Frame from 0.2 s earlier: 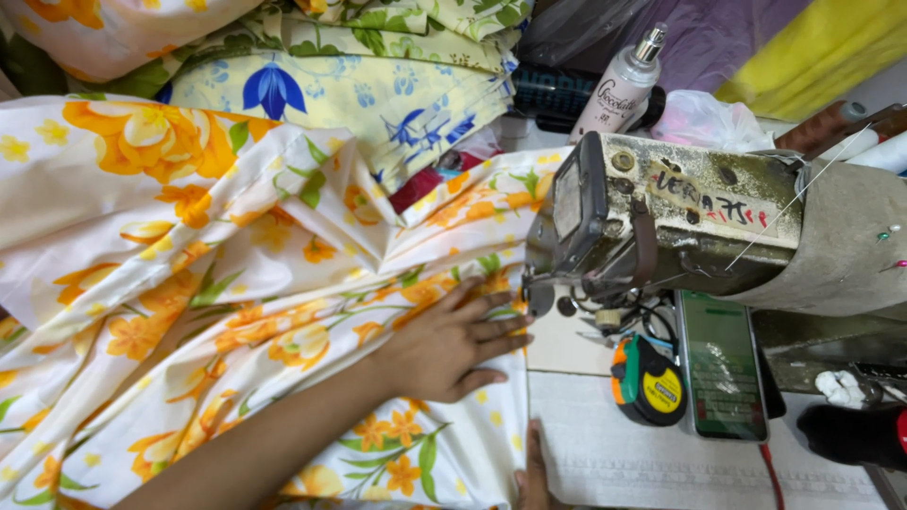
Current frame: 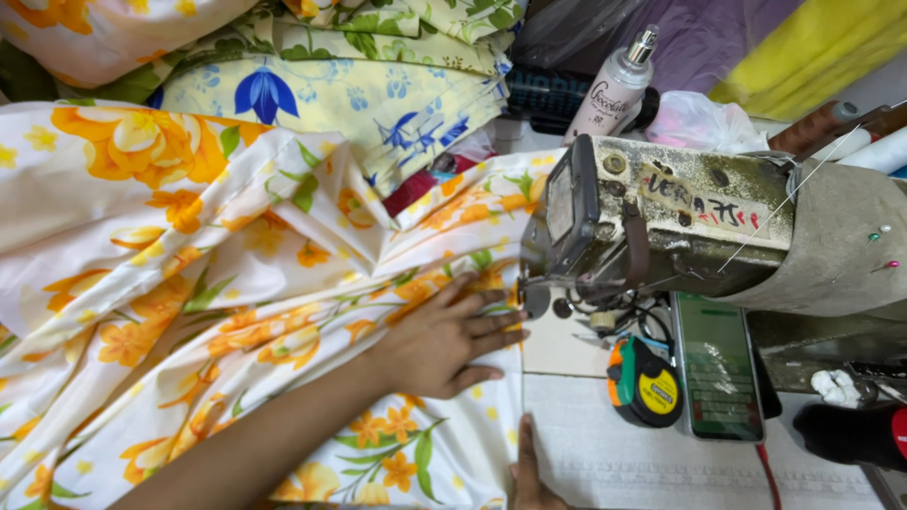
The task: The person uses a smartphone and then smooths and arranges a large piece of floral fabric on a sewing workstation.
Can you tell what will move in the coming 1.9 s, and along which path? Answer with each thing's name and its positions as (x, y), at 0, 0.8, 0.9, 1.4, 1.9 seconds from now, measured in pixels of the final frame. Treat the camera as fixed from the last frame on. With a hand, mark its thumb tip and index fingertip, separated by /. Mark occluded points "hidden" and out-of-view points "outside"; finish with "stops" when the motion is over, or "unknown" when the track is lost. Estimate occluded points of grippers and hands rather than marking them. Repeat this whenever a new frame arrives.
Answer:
white fabric with orange flowers: (269, 320) (271, 315) (270, 312) (268, 304) (264, 299)
left hand: (501, 377)/(527, 333) (505, 350)/(527, 330) (505, 348)/(526, 326) (498, 323)/(508, 309) (484, 267)/(496, 218)
right hand: (521, 471)/(524, 424) (520, 459)/(535, 384) (526, 455)/(535, 381) (534, 422)/(526, 361) (531, 395)/(523, 336)

